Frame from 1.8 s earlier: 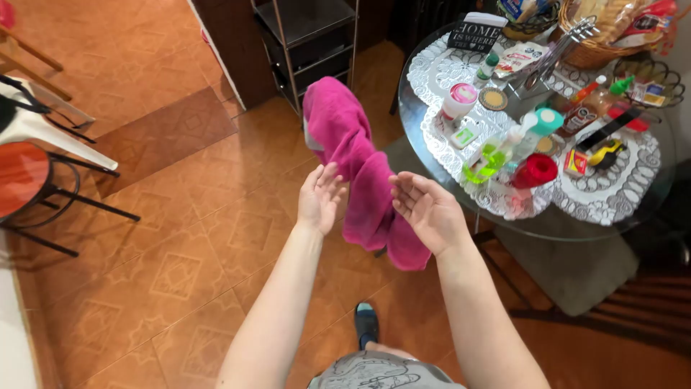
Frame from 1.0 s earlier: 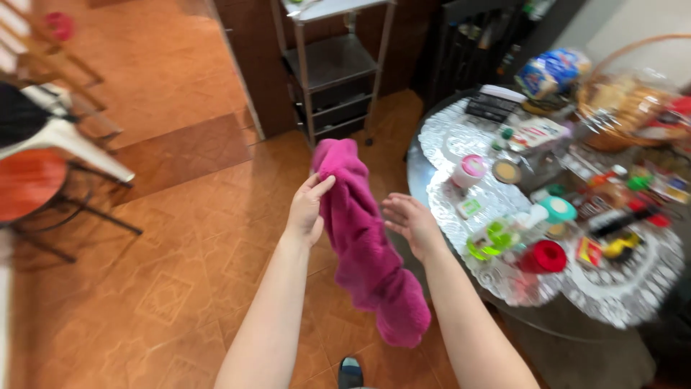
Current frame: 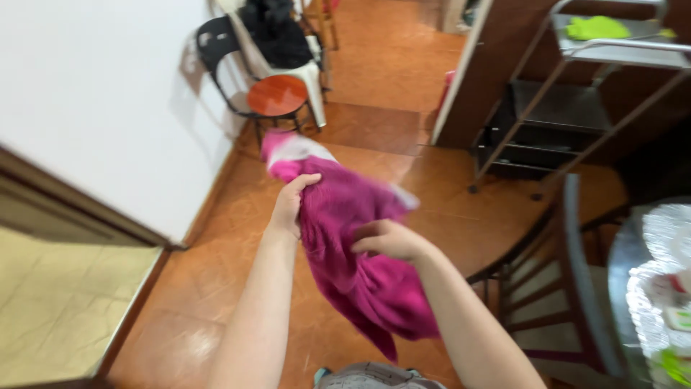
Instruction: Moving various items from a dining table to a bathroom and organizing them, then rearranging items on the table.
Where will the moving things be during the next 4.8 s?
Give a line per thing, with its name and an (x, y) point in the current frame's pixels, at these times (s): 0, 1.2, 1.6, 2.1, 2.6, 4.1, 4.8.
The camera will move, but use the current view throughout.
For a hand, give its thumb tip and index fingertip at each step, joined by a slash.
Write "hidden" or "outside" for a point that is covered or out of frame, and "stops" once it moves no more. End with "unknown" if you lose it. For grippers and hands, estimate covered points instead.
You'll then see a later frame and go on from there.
pink towel: (351, 243) (264, 275) (281, 270) (281, 258) (284, 252) (294, 259) (302, 259)
left hand: (315, 174)/(331, 174) (229, 205)/(238, 202) (245, 195)/(251, 191) (225, 175)/(239, 174) (220, 177)/(228, 195) (192, 198)/(195, 196) (275, 198)/(279, 183)
right hand: (357, 249)/(350, 238) (250, 216)/(249, 191) (265, 201)/(264, 194) (285, 205)/(293, 206) (307, 214)/(307, 206) (337, 145)/(329, 150) (309, 185)/(302, 181)

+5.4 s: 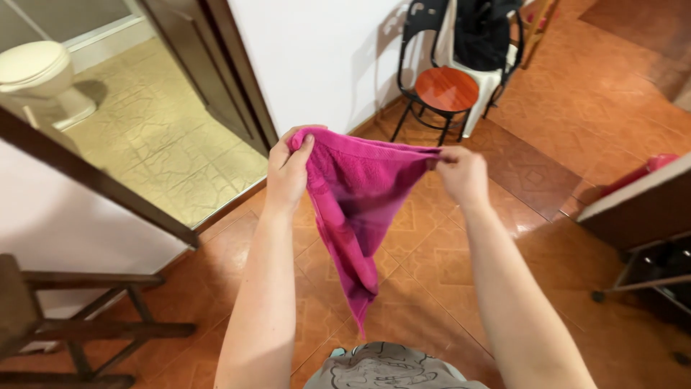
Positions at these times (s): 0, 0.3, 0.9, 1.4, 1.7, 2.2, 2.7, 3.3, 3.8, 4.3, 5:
pink towel: (356, 205) (336, 209) (277, 192) (206, 129) (174, 80) (140, 26) (96, 45) (58, 44) (24, 7) outside outside
left hand: (310, 135)/(321, 129) (265, 153)/(271, 148) (198, 149)/(202, 138) (161, 47)/(156, 30) (137, 34)/(136, 32) (157, 91)/(159, 90) (65, 35)/(69, 35) outside outside/(2, 13) outside outside
right hand: (436, 162)/(436, 154) (413, 123)/(414, 115) (308, 83)/(301, 75) (178, 56)/(177, 46) outside outside outside (26, 1)/outside outside outside outside

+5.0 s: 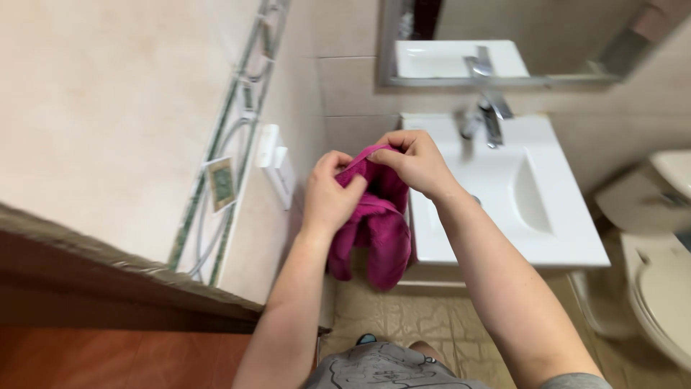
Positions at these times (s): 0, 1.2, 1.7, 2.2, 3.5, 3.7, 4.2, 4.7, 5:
pink towel: (376, 221) (313, 54) (321, 68) outside (284, 231) (284, 231) hidden hidden hidden
left hand: (358, 173)/(353, 166) outside outside (250, 47)/(215, 16) outside outside unknown
right hand: (375, 156)/(372, 159) outside outside (224, 16)/outside outside outside outside outside outside

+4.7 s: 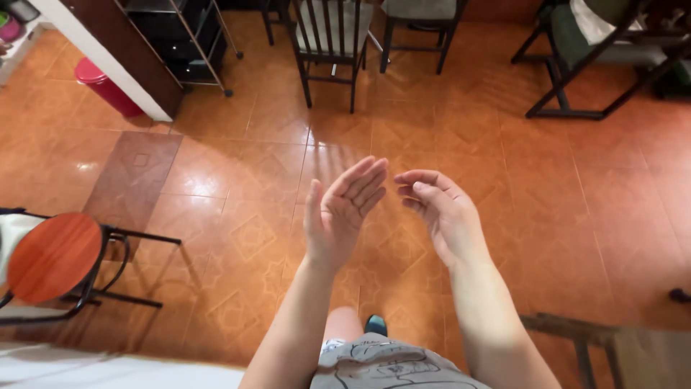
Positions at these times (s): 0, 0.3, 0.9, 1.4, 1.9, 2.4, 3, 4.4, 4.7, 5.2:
green soap pump bottle: hidden hidden outside outside outside outside outside (320, 267) (361, 387) outside
left hand: (313, 178)/(369, 159) (324, 117)/(370, 109) (372, 14)/(404, 15) outside outside outside outside (328, 263)/(305, 301) outside outside
right hand: (424, 187)/(410, 176) (411, 129)/(401, 123) (436, 41)/(427, 39) outside outside outside outside (306, 242)/(302, 270) (337, 361)/(334, 388) outside

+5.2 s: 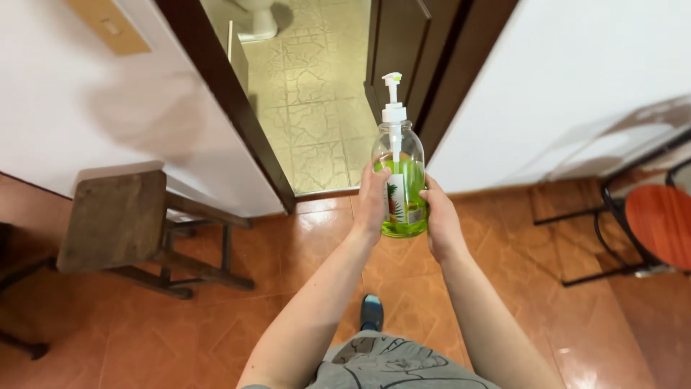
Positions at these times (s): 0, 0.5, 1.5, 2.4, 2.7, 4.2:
green soap pump bottle: (398, 178) (372, 79) outside outside outside outside
left hand: (383, 170)/(384, 154) (368, 72)/(359, 71) outside outside outside outside
right hand: (426, 191)/(414, 172) (393, 80)/(380, 79) outside outside outside outside

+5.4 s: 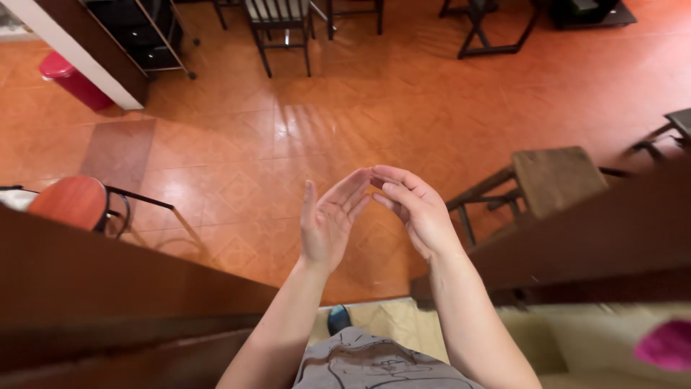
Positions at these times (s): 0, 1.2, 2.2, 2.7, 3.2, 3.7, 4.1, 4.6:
left hand: (306, 183)/(359, 171) outside outside outside outside outside outside outside
right hand: (391, 184)/(377, 168) outside outside outside outside outside outside outside

